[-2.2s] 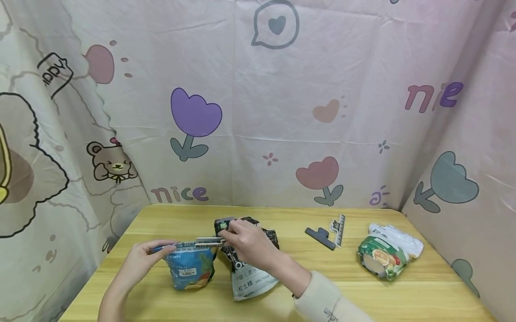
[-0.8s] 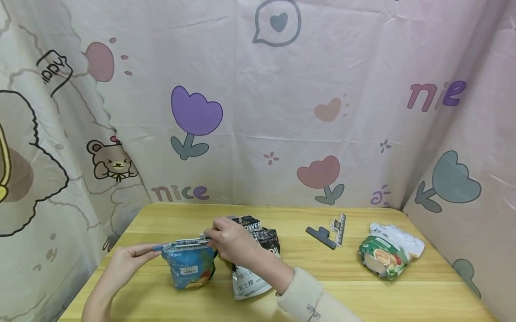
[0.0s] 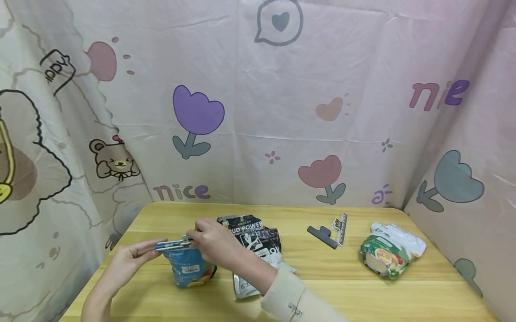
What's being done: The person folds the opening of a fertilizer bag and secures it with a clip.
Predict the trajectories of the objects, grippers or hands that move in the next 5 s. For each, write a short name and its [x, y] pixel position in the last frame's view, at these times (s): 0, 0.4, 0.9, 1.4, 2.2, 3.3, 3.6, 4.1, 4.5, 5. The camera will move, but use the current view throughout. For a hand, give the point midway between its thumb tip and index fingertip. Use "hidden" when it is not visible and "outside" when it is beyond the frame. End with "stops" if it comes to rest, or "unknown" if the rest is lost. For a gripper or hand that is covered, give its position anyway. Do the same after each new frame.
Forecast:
long silver metal clip: [187, 242] [187, 243] [191, 242] [190, 242] [190, 243] [190, 243] [191, 242] [189, 243] [186, 242] [189, 232]
left hand: [155, 247] [157, 248] [160, 250] [167, 251] [167, 250] [171, 252] [175, 259] [175, 262] [172, 265] [169, 256]
right hand: [180, 243] [178, 245] [208, 246] [211, 249] [217, 248] [207, 261] [203, 259] [199, 258] [196, 266] [202, 253]

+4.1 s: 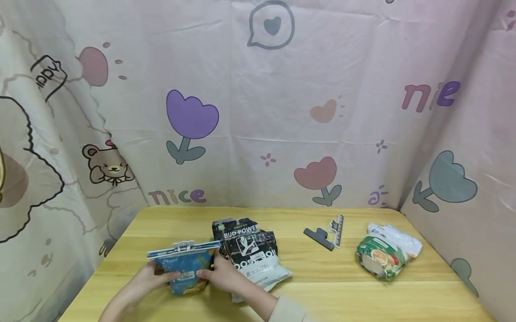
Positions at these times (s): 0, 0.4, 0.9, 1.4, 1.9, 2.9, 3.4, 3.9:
blue fertilizer bag with fruit picture: [185, 270] [183, 274] [184, 268] [186, 261] [182, 264] [174, 273] stops
long silver metal clip: [184, 248] [180, 247] [184, 236] [188, 229] [185, 230] [181, 243] stops
left hand: [170, 267] [166, 270] [164, 261] [165, 263] [166, 267] [154, 277] unknown
right hand: [194, 263] [190, 271] [197, 257] [196, 261] [188, 270] [170, 281] [170, 277] [197, 262]

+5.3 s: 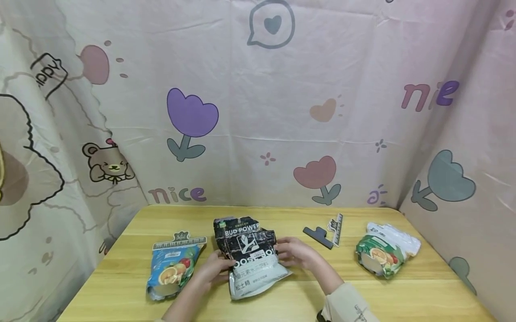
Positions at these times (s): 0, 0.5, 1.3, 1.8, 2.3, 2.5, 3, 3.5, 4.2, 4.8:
black and white fertilizer bag: [251, 257] [252, 255] [259, 255] [268, 254] [272, 253] [273, 251] [272, 241] stops
left hand: [226, 261] [228, 256] [234, 255] [242, 256] [246, 252] [245, 246] [243, 233] [245, 232] [252, 232] [246, 233]
right hand: [271, 248] [270, 247] [279, 247] [288, 244] [293, 241] [295, 238] [298, 231] [300, 232] [291, 233] [292, 228]

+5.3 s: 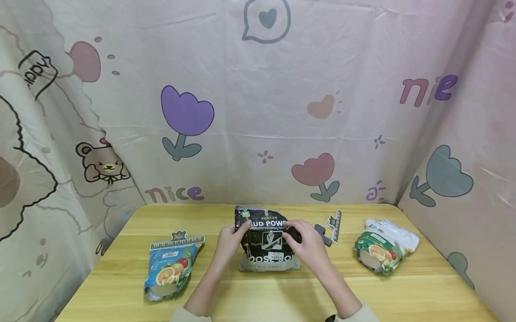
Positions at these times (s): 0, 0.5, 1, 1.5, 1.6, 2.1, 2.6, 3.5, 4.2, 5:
black and white fertilizer bag: [270, 242] [269, 244] [272, 250] stops
left hand: [244, 227] [248, 218] [257, 240] [257, 242] [258, 242] [259, 243] [260, 243] [260, 245] stops
right hand: [279, 231] [277, 235] [274, 242] [270, 245] [271, 244] [274, 243] stops

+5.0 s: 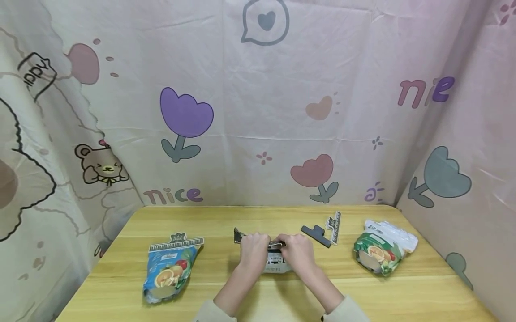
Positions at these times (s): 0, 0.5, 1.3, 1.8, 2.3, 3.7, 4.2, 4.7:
left hand: [258, 248] [252, 248] [248, 247] [248, 246] [259, 247] [257, 237] stops

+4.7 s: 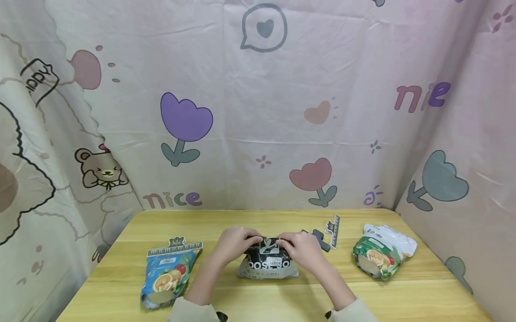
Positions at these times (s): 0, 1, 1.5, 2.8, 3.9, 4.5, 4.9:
black plastic clip: [318, 238] [316, 240] [316, 239] [300, 219] [292, 229] [282, 233] [275, 236]
right hand: [271, 245] [312, 231] [313, 236] [303, 217] [293, 229] [281, 235] [275, 238]

